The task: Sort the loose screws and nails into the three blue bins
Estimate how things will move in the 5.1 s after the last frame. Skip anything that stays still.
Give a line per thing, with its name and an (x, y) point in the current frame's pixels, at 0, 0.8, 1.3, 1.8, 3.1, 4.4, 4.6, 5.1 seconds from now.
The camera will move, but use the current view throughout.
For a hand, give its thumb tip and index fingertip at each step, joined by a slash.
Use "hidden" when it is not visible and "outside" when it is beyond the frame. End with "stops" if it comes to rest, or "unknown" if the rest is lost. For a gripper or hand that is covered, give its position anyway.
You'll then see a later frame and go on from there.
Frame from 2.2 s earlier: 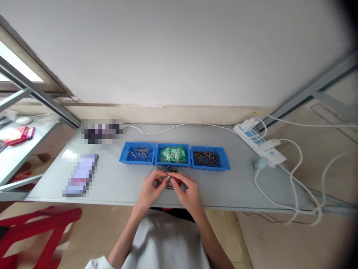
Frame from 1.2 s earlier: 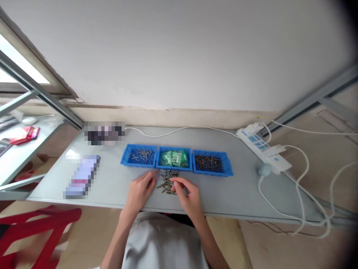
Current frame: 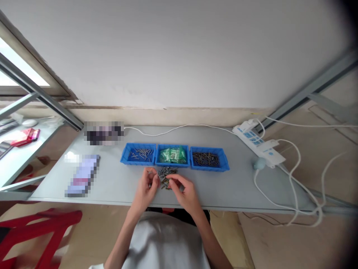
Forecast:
silver screw: (157, 176) (167, 179) (168, 178) (170, 175) hidden hidden hidden hidden
silver screw: hidden hidden hidden hidden (158, 174) (166, 173) (168, 176) (171, 177)
left hand: (156, 174)/(155, 176) (165, 181)/(166, 182) (165, 179)/(165, 180) (165, 177)/(165, 177) (156, 174)/(154, 174) (166, 174)/(164, 174) (167, 177)/(167, 177) (169, 178)/(170, 178)
right hand: (170, 181)/(166, 179) (171, 180)/(167, 181) (172, 178)/(169, 178) (176, 176)/(172, 177) (177, 176)/(172, 178) (175, 179)/(169, 179) (174, 179)/(169, 178) (177, 176)/(172, 176)

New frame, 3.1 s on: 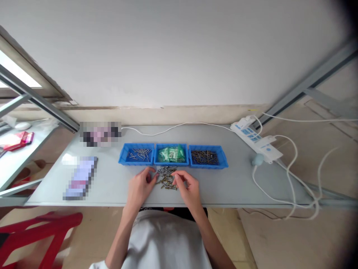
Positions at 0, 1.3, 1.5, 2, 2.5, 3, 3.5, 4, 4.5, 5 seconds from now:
silver screw: (157, 173) (166, 173) (168, 175) (170, 176) (172, 176) hidden hidden hidden hidden hidden
silver screw: hidden hidden hidden hidden hidden hidden hidden (155, 171) (166, 175) (168, 177)
left hand: (156, 174)/(154, 173) (166, 174)/(163, 173) (167, 177)/(166, 176) (169, 178)/(170, 177) (169, 178)/(170, 176) (153, 163)/(151, 164) (157, 175)/(156, 174) (155, 173)/(153, 172) (166, 175)/(166, 177) (168, 177)/(169, 177)

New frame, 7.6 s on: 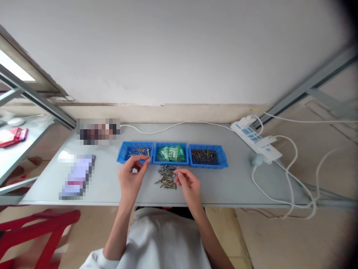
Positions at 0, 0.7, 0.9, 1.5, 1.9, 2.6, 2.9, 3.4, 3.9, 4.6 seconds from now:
silver screw: hidden hidden (159, 173) (168, 177) (167, 177) (148, 160) hidden hidden hidden hidden
left hand: (149, 160)/(147, 160) (158, 174)/(159, 174) (158, 174)/(157, 176) (168, 179)/(168, 179) (165, 178)/(167, 178) (150, 164)/(145, 167) (153, 170)/(152, 166) (155, 174)/(156, 175) (155, 174)/(156, 174) (162, 179)/(164, 175)
right hand: (179, 172)/(174, 174) (179, 173)/(174, 174) (174, 176)/(170, 174) (170, 178)/(169, 180) (176, 174)/(172, 175) (176, 174)/(172, 175) (177, 174)/(172, 174) (177, 173)/(172, 174) (177, 173)/(172, 174) (171, 181)/(162, 177)

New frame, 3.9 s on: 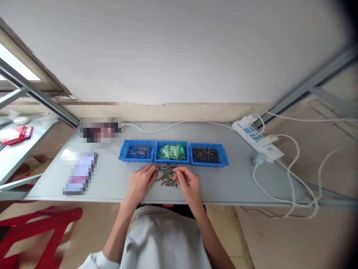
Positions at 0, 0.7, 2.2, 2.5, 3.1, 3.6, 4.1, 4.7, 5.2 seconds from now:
left hand: (157, 172)/(158, 172) (163, 177)/(165, 173) (158, 168)/(155, 163) (151, 167)/(150, 167) (163, 174)/(162, 174) (163, 172)/(162, 172) (166, 175)/(166, 174) (168, 175)/(168, 174) (166, 173)/(166, 173)
right hand: (177, 171)/(173, 172) (172, 178)/(164, 175) (179, 170)/(173, 170) (178, 170)/(173, 170) (179, 170)/(173, 170) (172, 175)/(167, 173) (174, 173)/(170, 172) (177, 171)/(171, 171) (177, 170)/(172, 171)

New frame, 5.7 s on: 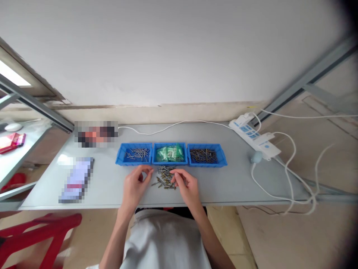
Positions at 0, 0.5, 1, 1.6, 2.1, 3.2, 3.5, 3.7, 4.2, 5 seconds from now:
silver screw: hidden (153, 172) (165, 177) (162, 172) (156, 167) hidden hidden hidden hidden hidden
silver screw: hidden hidden hidden hidden hidden hidden (158, 173) (161, 173) (167, 176) (167, 175)
left hand: (151, 170)/(150, 171) (152, 173)/(153, 174) (164, 178)/(165, 175) (162, 175)/(161, 174) (155, 170)/(152, 169) (158, 174)/(158, 173) (157, 172)/(156, 174) (159, 176)/(159, 177) (168, 179)/(167, 177) (166, 176)/(166, 175)
right hand: (176, 173)/(170, 174) (176, 173)/(170, 174) (172, 179)/(165, 177) (175, 176)/(169, 176) (175, 175)/(170, 175) (176, 174)/(170, 175) (173, 175)/(169, 175) (169, 178)/(165, 171) (171, 178)/(164, 177) (176, 173)/(171, 172)

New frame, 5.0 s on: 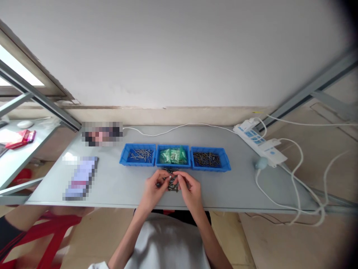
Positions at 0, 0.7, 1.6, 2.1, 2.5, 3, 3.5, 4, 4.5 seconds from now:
left hand: (169, 178)/(169, 177) (169, 179)/(169, 177) (149, 165)/(149, 165) (160, 176)/(162, 175) (165, 179)/(166, 179) (169, 178)/(169, 179) (169, 180)/(171, 180) (165, 175)/(164, 173) (155, 172)/(154, 171)
right hand: (179, 175)/(174, 174) (179, 175)/(174, 174) (180, 174)/(175, 175) (181, 175)/(174, 174) (172, 179)/(169, 180) (176, 177)/(170, 175) (179, 175)/(174, 175) stops

